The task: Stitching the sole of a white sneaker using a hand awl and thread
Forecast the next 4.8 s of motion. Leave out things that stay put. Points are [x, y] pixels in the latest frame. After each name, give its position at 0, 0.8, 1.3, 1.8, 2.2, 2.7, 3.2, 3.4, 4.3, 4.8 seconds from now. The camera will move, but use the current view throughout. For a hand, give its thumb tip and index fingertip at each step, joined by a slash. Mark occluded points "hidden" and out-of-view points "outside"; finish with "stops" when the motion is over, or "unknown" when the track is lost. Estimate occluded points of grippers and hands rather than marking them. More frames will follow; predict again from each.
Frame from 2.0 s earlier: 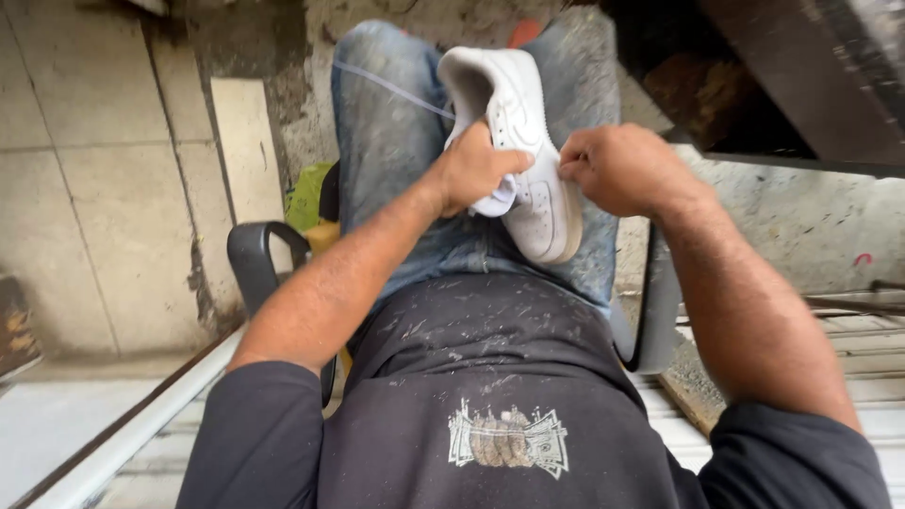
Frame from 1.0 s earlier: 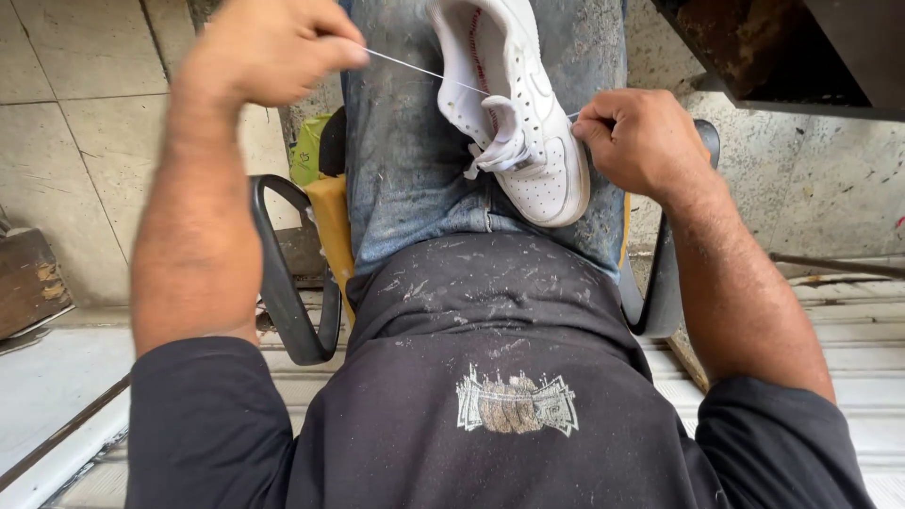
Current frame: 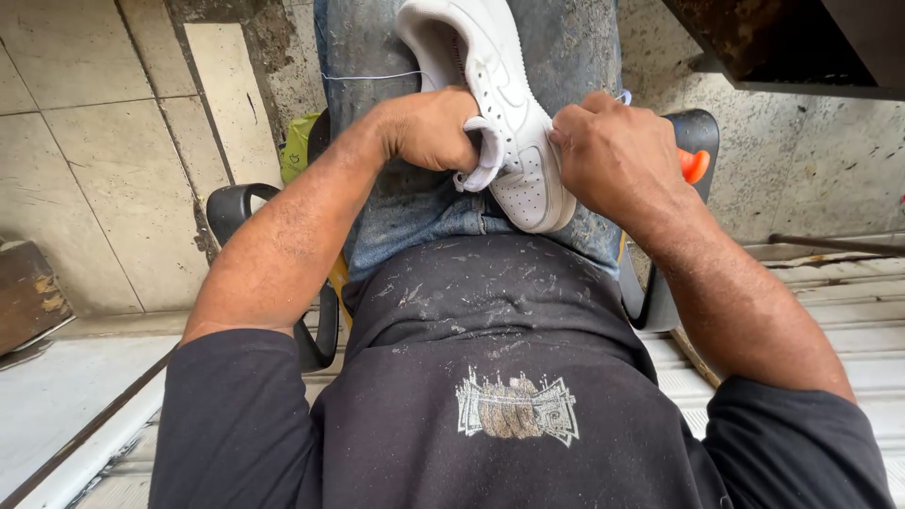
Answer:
white sneaker: [506, 116] [495, 106] [491, 111] [489, 114] [493, 113] [486, 117] [489, 108] stops
orange-handled awl: [687, 164] [676, 209] [669, 237] [565, 159] [552, 152] [693, 164] [675, 188] [674, 201] [675, 207] [676, 210]
white thread: [376, 76] [379, 71] [370, 67] [368, 71] [374, 70] [372, 74] [357, 68] [330, 40] [437, 105] [364, 86]
left hand: [467, 165]/[487, 159] [462, 159]/[479, 146] [460, 152]/[480, 148] [463, 163]/[492, 115] [459, 167]/[486, 121] [463, 168]/[491, 119] [491, 174]/[487, 145] [473, 176]/[440, 117] [476, 131]/[425, 114] [512, 137]/[523, 143]
right hand: [564, 139]/[575, 142] [549, 140]/[559, 152] [583, 177]/[604, 146] [584, 167]/[569, 153] [585, 170]/[556, 149] [562, 158]/[540, 162] [547, 138]/[564, 157] [553, 138]/[565, 156] [555, 141]/[563, 153] [561, 153]/[564, 163]

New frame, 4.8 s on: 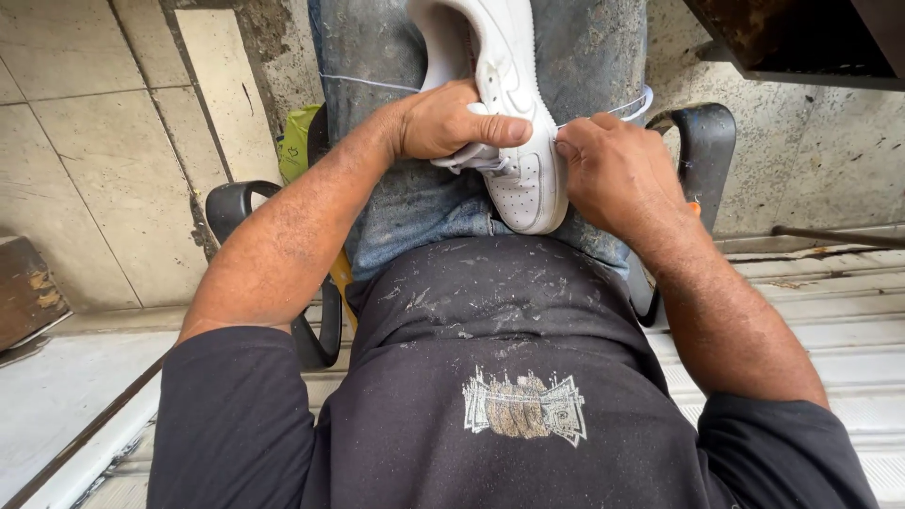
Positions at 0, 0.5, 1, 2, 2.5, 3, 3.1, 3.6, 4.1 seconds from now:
orange-handled awl: [693, 209] [685, 185] [625, 243] [636, 273] [644, 296] [676, 239] [740, 263] [893, 243] [567, 157]
white thread: [371, 82] [373, 86] [596, 140] [596, 174] [592, 175] [591, 150] [642, 150] [307, 99] [272, 139]
left hand: [526, 136]/[535, 140] [519, 150]/[528, 146] [499, 129]/[507, 119] [514, 152]/[516, 127] [510, 145]/[511, 122] [495, 183]/[474, 119] [455, 173]/[444, 120] [104, 65]/[78, 44] [42, 113]/[30, 124]
right hand: [574, 150]/[576, 160] [558, 145]/[573, 158] [581, 177]/[587, 137] [625, 256]/[632, 197] [710, 285]/[634, 219] [615, 160]/[630, 132] [775, 187]/[790, 170] [675, 196]/[705, 116] [523, 174]/[577, 155]

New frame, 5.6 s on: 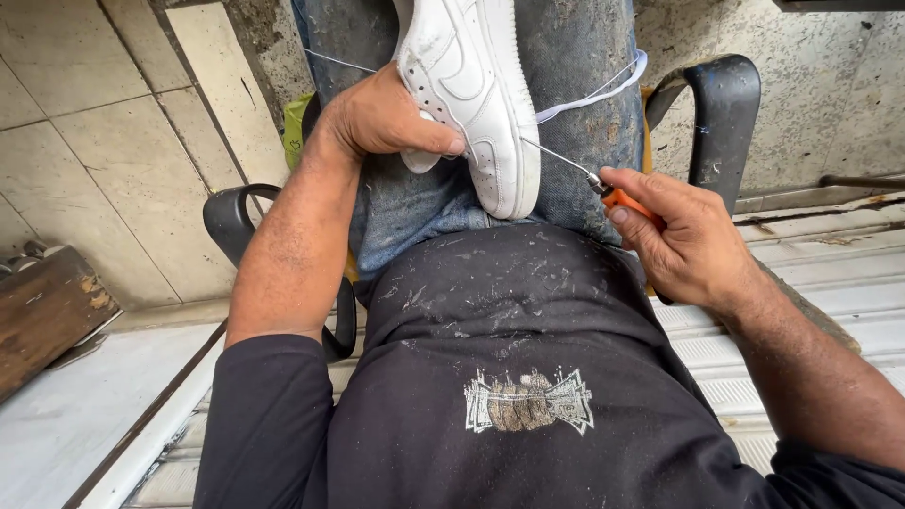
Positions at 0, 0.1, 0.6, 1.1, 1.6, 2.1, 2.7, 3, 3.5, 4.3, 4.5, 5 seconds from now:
white sneaker: [470, 88] [469, 88] [470, 86] [469, 88] [467, 88] [449, 101] [456, 96] [456, 96] [457, 93] [458, 87] [458, 87] [459, 76]
orange-handled awl: [617, 199] [616, 199] [619, 197] [621, 188] [587, 148] [563, 151] [549, 154] [549, 151] [543, 149] [533, 149] [530, 151] [623, 130]
left hand: [456, 149]/[473, 104] [457, 150]/[474, 105] [456, 149]/[474, 102] [456, 150]/[473, 106] [477, 141]/[473, 84] [456, 161]/[470, 111] [461, 153]/[465, 118] [461, 154]/[465, 112] [464, 153]/[469, 114] [464, 154]/[472, 107] [465, 157]/[472, 107] [475, 153]/[480, 102]
right hand: [617, 214]/[604, 174] [618, 215]/[606, 175] [618, 212]/[606, 175] [622, 204]/[607, 162] [618, 174]/[588, 145] [604, 181]/[571, 147] [589, 182]/[559, 147] [587, 181]/[556, 147] [574, 176]/[551, 148] [574, 180]/[542, 145] [572, 183]/[541, 145] [555, 167]/[538, 151]

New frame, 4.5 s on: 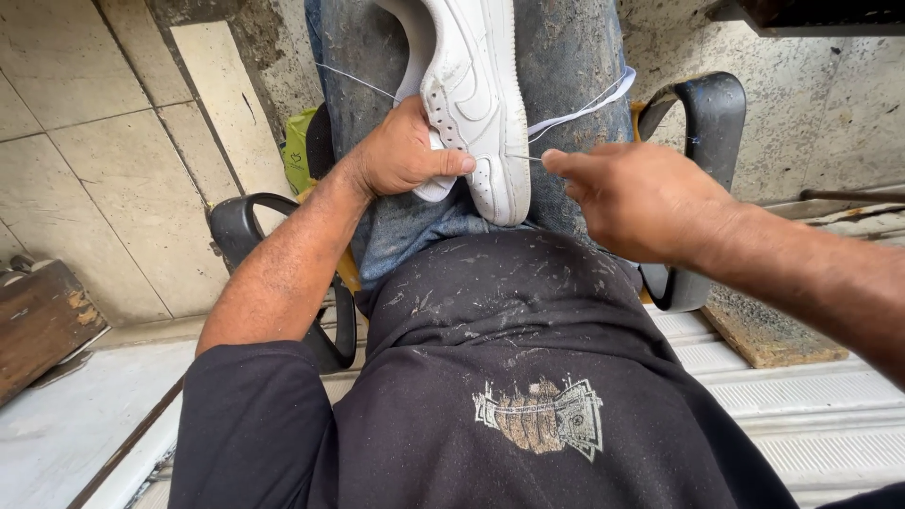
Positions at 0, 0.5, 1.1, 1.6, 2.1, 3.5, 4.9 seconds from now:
white sneaker: [472, 99] [470, 87] [523, 92] [517, 81] [515, 84] [473, 91] [486, 95]
orange-handled awl: [537, 160] [627, 140] [765, 109] [764, 105] [761, 103] outside [730, 136]
white thread: [356, 79] [356, 79] [356, 79] [352, 27] [318, 41] [339, 72] [351, 69]
left hand: [475, 165]/[481, 120] [485, 162]/[488, 114] [495, 22]/[516, 78] outside [499, 173]/[442, 119] [495, 134]/[500, 109] [491, 159]/[497, 134]
right hand: [579, 189]/[547, 154] [561, 175]/[544, 160] [591, 94]/[620, 130] [602, 102]/[617, 100] [586, 107]/[608, 106] [633, 120]/[775, 136] [598, 138]/[579, 149]

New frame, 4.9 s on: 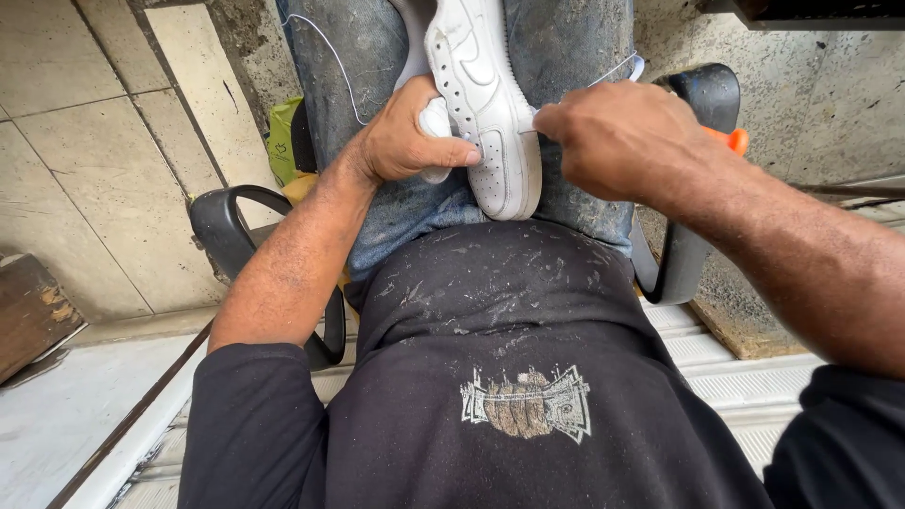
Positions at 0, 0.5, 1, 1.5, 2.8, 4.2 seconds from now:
white sneaker: [478, 93] [466, 91] [496, 95] [491, 92] [479, 96] [484, 93]
orange-handled awl: [721, 139] [681, 147] [759, 144] [736, 126] [695, 190] [714, 252]
white thread: [339, 64] [336, 61] [292, 49] [295, 76] [346, 64] [627, 177]
left hand: [483, 158]/[489, 132] [488, 152]/[487, 125] [493, 173]/[453, 90] [82, 38]/[122, 42] [528, 152]/[530, 124] [488, 146]/[454, 120]
right hand: [591, 139]/[571, 148] [537, 130]/[540, 136] [577, 114]/[604, 144] [583, 120]/[584, 130] [568, 132]/[577, 141] [725, 302]/[710, 286]

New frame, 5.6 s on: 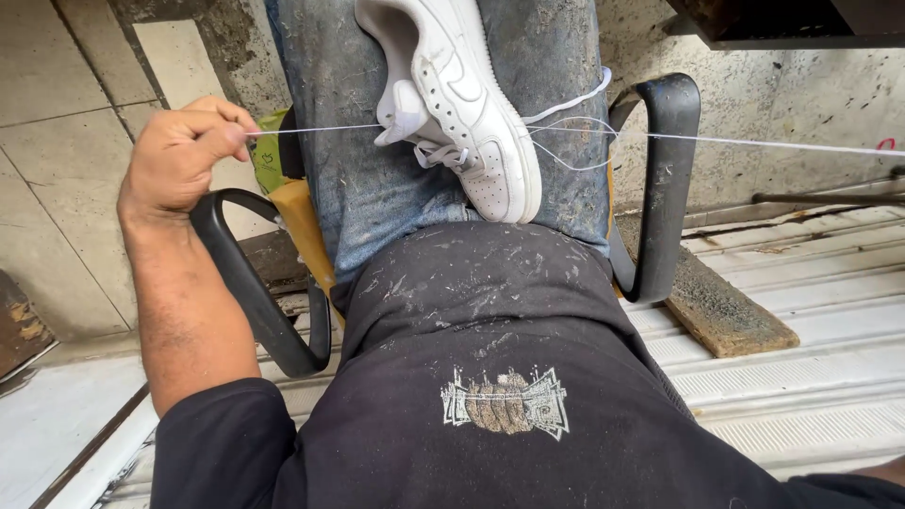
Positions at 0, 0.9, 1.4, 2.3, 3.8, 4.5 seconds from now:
orange-handled awl: hidden hidden [608, 237] [594, 201] [538, 156] [531, 155]
white thread: [594, 131] [270, 172] [591, 143] stops
left hand: [240, 135]/[243, 158] outside/[5, 188] [247, 69]/[308, 47] [447, 142]/[452, 128] stops
right hand: [670, 178]/[686, 128] [489, 183]/[545, 153] [589, 233]/[598, 196] [591, 217]/[586, 178] [583, 194]/[548, 152] [564, 196]/[539, 159]

